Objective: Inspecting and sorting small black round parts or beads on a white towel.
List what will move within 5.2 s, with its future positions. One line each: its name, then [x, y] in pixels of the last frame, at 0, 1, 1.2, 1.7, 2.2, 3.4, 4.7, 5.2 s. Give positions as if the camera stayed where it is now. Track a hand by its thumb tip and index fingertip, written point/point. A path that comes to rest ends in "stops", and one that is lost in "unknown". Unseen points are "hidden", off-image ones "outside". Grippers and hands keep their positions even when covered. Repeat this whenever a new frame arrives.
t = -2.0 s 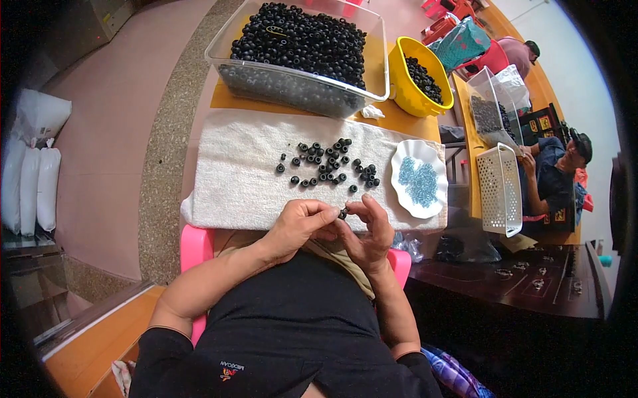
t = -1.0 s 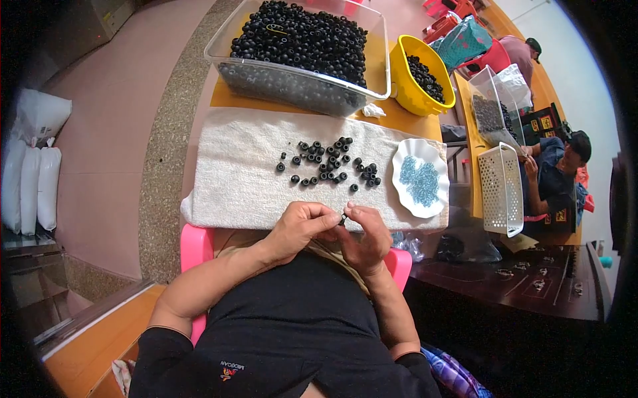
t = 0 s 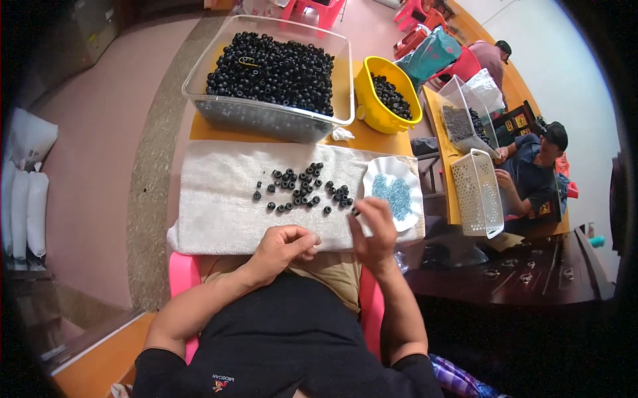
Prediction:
black round bead: hidden hidden hidden [337, 194] [317, 235] [315, 241] hidden hidden
right hand: [355, 216]/[359, 202] [357, 188]/[356, 179] [346, 195]/[345, 184] [335, 199]/[334, 189] [321, 241]/[321, 232] [385, 215]/[385, 207] [382, 204]/[381, 201] [388, 203]/[384, 195]

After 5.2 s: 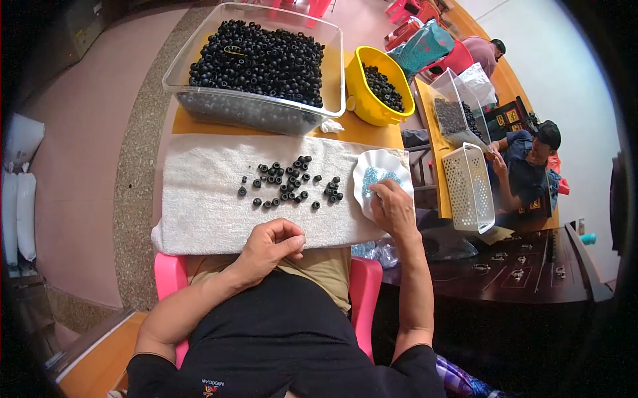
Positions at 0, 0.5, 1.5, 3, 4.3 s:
black round bead: hidden hidden hidden [305, 243] [313, 261]
tiny blue bead: hidden hidden hidden [341, 236] [313, 259]
left hand: [301, 239]/[302, 237] [301, 238]/[302, 237] [302, 240]/[302, 239] [304, 243]/[304, 240] [309, 256]/[308, 254]
right hand: [378, 197]/[373, 189] [377, 196]/[382, 191] [377, 205]/[377, 200] [345, 231]/[345, 226] [315, 262]/[317, 258]

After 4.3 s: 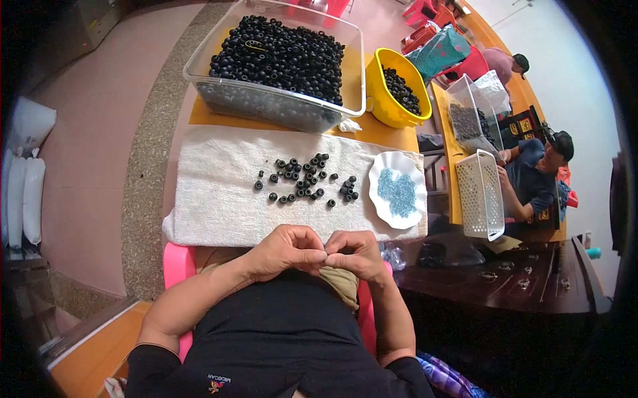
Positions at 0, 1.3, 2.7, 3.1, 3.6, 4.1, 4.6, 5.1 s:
small black cylindrical insert: [260, 173] [260, 173] [329, 206] [322, 213] hidden hidden hidden hidden
left hand: [322, 252]/[321, 252] [324, 253]/[322, 249] [323, 247]/[318, 246] [320, 242]/[321, 236] [322, 245]/[331, 233] [319, 241]/[327, 226] [319, 241]/[330, 222] [319, 244]/[329, 232]
right hand: [328, 259]/[329, 256] [293, 183]/[288, 178] [332, 206]/[328, 202] [327, 215]/[322, 210] [320, 223]/[323, 217] [321, 223]/[321, 215] [320, 220]/[322, 216] [327, 229]/[321, 219]

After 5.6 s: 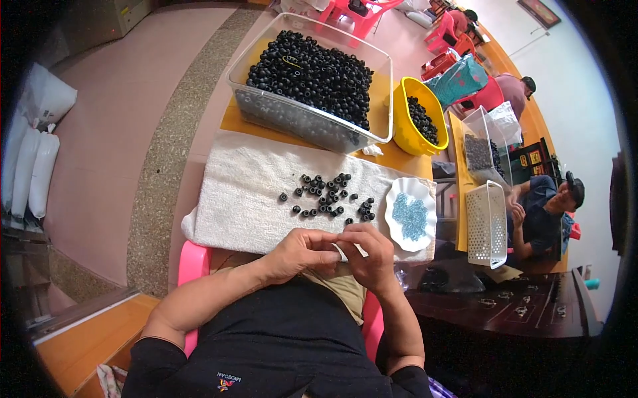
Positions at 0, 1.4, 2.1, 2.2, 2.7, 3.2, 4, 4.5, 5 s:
left hand: [335, 256]/[346, 245] [335, 254]/[343, 241] [336, 253]/[337, 245] [336, 254]/[336, 246] stops
right hand: [341, 242]/[343, 237] [344, 244]/[343, 238] [346, 258]/[344, 251] [346, 258]/[344, 252] [345, 258]/[342, 253] [346, 259]/[343, 254] [343, 257]/[340, 251] [344, 257]/[344, 248] [338, 263]/[348, 244]

